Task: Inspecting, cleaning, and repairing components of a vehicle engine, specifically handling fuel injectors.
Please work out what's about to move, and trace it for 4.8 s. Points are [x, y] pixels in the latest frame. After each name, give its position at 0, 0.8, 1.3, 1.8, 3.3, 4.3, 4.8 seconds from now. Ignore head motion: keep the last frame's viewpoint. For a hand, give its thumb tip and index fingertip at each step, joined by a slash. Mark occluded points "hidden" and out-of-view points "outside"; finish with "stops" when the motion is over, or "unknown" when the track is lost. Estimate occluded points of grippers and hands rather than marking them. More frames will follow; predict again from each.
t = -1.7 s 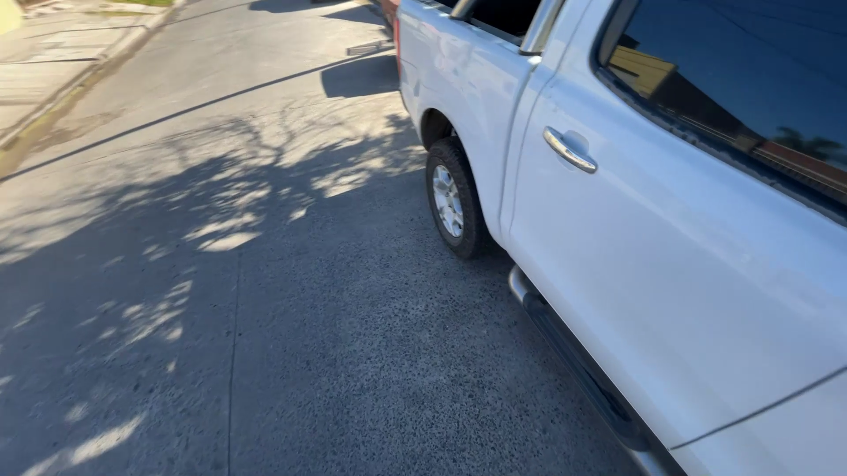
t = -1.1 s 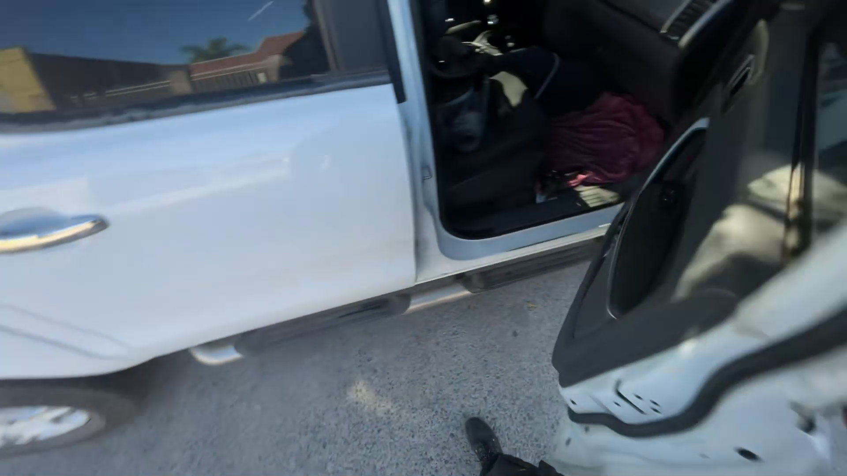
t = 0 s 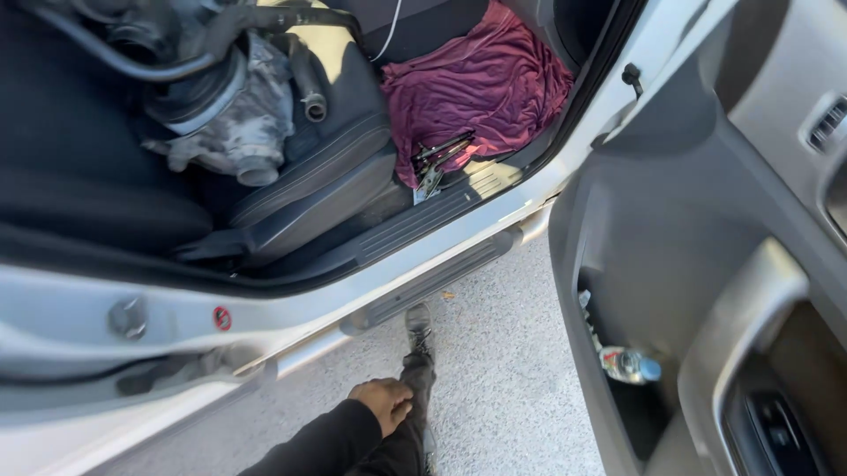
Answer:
pair of metal fuel injectors: [443, 148] [443, 148] [437, 150] [440, 158] [457, 125] [452, 99] [457, 155]
flat metal bracket: [429, 182] [429, 160] [421, 149] [426, 160] [398, 158] [346, 128] hidden
left hand: [402, 407]/[404, 399] [432, 196]/[424, 194] [425, 204]/[422, 201] [428, 223]/[427, 221] [411, 237]/[408, 231] [365, 237]/[377, 237] [503, 340]/[522, 346]

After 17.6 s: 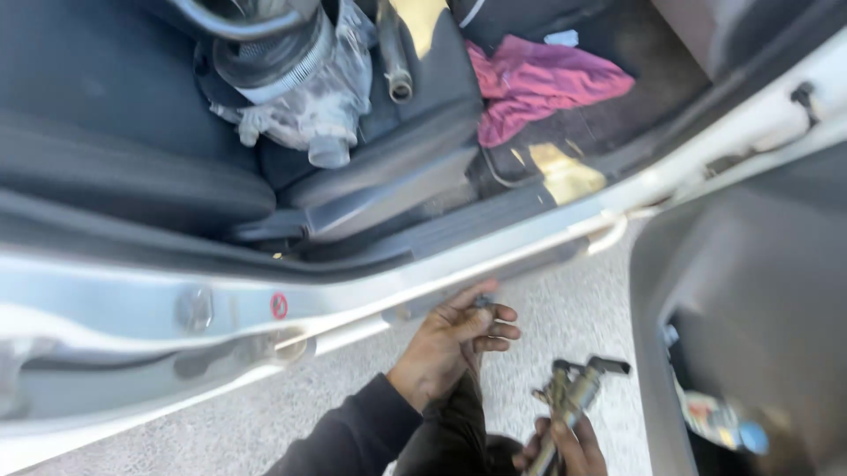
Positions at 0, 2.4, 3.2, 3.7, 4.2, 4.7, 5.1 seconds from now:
pair of metal fuel injectors: [565, 413] hidden hidden outside outside outside outside
small black fitting: [482, 303] hidden hidden outside outside outside outside
white pickup front door: [748, 331] hidden [479, 114] [479, 114] [479, 114] hidden hidden

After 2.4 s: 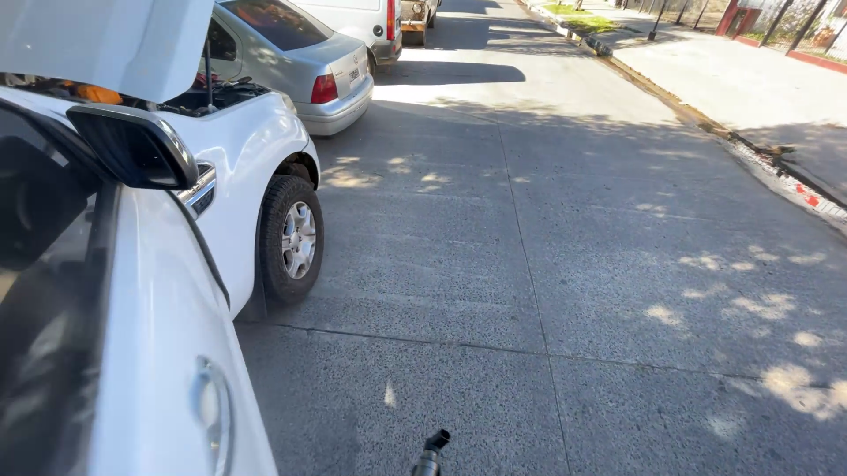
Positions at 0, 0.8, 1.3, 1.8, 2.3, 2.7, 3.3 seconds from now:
pair of metal fuel injectors: hidden hidden [334, 324] [377, 212] [381, 143] [370, 107] [337, 80]
small black fitting: hidden hidden [276, 260] [338, 162] [358, 107] [351, 73] [316, 48]

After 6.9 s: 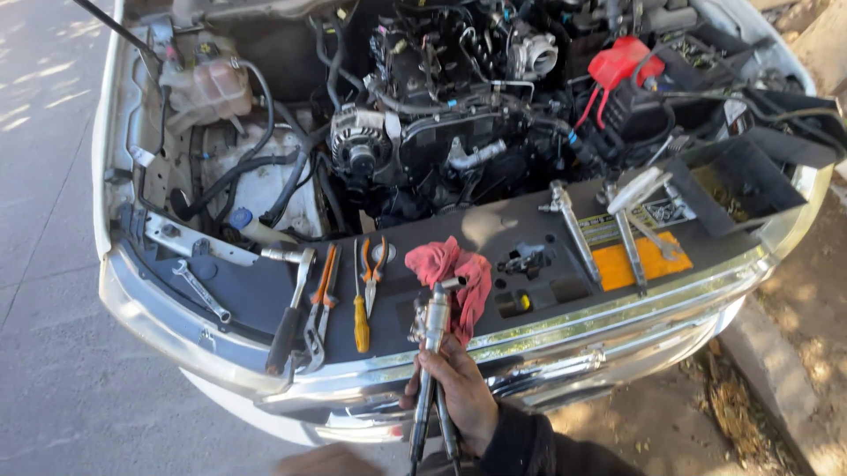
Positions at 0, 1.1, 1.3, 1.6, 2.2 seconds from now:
pair of metal fuel injectors: [431, 360] [444, 325] [459, 307] [492, 297] [524, 295]
flat metal bracket: hidden outside [534, 461] [502, 401] [478, 363]
left hand: [395, 463]/[398, 462] [516, 459]/[523, 448] [504, 449]/[520, 434] [470, 418]/[477, 391] [457, 369]/[462, 353]
right hand: [425, 353]/[419, 346] [442, 315]/[435, 305] [458, 299]/[451, 288] [488, 294]/[480, 280] [520, 308]/[509, 296]

